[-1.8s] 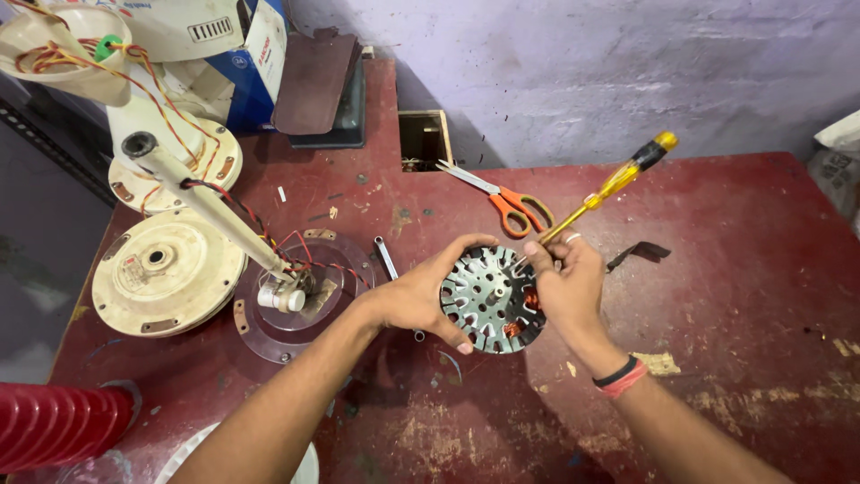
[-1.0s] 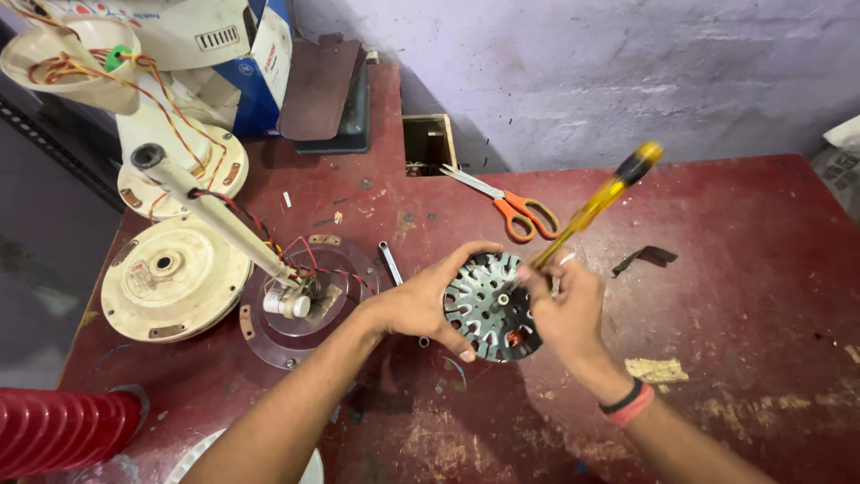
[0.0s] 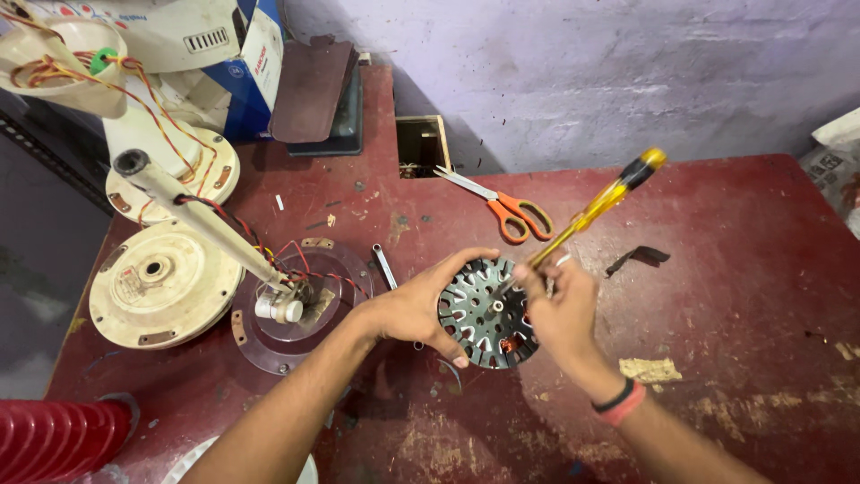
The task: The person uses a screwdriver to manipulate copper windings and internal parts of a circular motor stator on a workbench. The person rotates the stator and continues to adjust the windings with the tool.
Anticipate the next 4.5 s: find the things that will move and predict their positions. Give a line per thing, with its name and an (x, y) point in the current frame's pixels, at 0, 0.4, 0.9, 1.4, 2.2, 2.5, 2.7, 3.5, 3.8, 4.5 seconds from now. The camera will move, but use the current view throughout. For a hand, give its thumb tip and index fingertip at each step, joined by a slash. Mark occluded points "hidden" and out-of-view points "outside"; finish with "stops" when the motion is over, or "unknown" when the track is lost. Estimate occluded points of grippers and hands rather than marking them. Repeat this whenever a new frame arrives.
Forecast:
yellow screwdriver with black band: (582, 222) (583, 229) (627, 290) (637, 257) (604, 241) (602, 246) (599, 244) (592, 241) (599, 231) (598, 237)
left hand: (460, 367)/(495, 254) (455, 366)/(491, 253) (478, 287)/(490, 253) (475, 273)/(494, 253) (471, 261)/(492, 251) stops
right hand: (519, 269)/(523, 270) (519, 279)/(521, 274) (551, 303)/(551, 303) (550, 283)/(557, 273) (534, 277)/(544, 267) (532, 274)/(541, 268) (529, 275)/(537, 267) stops

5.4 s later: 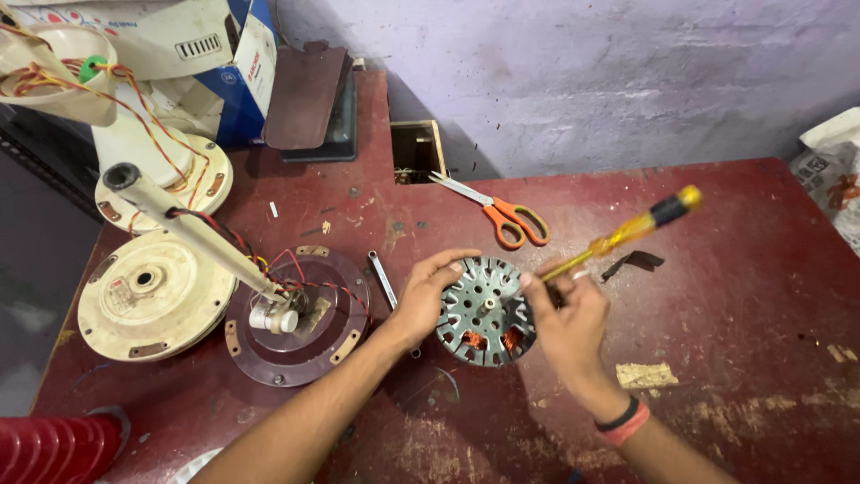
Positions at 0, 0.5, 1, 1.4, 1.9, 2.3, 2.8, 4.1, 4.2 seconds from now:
round slotted motor stator with copper coils: (486, 311) (487, 311) (487, 310) (490, 320) (482, 307) (487, 315) (491, 311) (502, 324) (501, 323)
yellow screwdriver with black band: (602, 246) (601, 237) (603, 235) (605, 268) (612, 366) (597, 397) (579, 408) (587, 381) (588, 376)
left hand: (459, 268)/(481, 257) (459, 269)/(480, 258) (459, 271)/(481, 259) (466, 273)/(488, 263) (456, 261)/(476, 253) (463, 269)/(484, 260) (472, 270)/(482, 259) (490, 281)/(485, 272) (495, 283)/(495, 266)
right hand: (530, 276)/(536, 275) (526, 272)/(534, 276) (526, 264)/(538, 272) (525, 284)/(536, 281) (530, 325)/(536, 319) (531, 337)/(541, 337) (524, 341)/(533, 348) (522, 323)/(527, 317) (527, 321)/(529, 313)

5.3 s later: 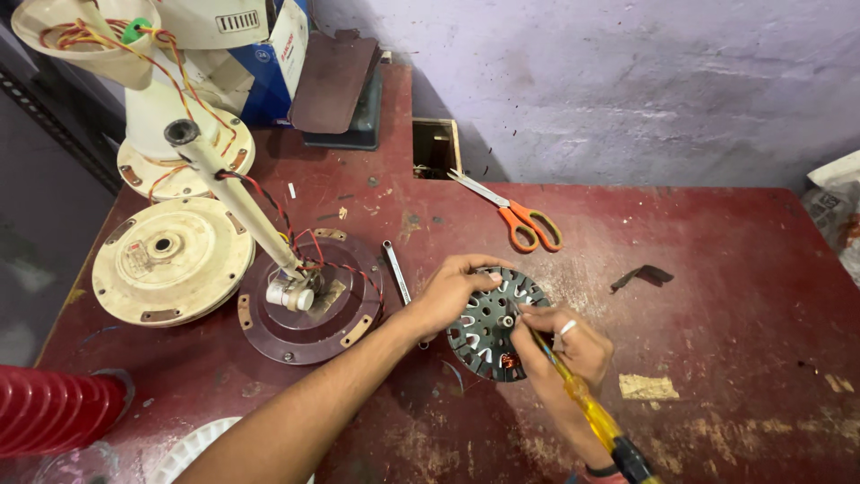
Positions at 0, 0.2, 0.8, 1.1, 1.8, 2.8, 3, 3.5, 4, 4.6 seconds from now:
round slotted motor stator with copper coils: (501, 324) (502, 322) (495, 317) (493, 316) (492, 316) (491, 316) (489, 318) (491, 312) (491, 301) (472, 284)
yellow screwdriver with black band: (575, 386) (575, 396) (572, 398) (570, 382) (566, 366) (571, 380) (560, 404) (572, 380) (591, 352) (584, 341)
left hand: (496, 281)/(513, 274) (496, 279)/(511, 271) (489, 275)/(504, 267) (486, 274)/(503, 267) (485, 274)/(504, 268) (484, 275)/(500, 268) (485, 274)/(502, 267) (483, 271)/(500, 260) (477, 261)/(486, 255) (473, 257)/(479, 251)
right hand: (520, 326)/(529, 325) (520, 326)/(528, 325) (516, 323)/(522, 329) (515, 318)/(519, 316) (516, 308)/(523, 305) (518, 321)/(523, 321) (509, 330)/(515, 334) (521, 310)/(526, 310) (557, 297)/(538, 294) (576, 355)/(586, 363)

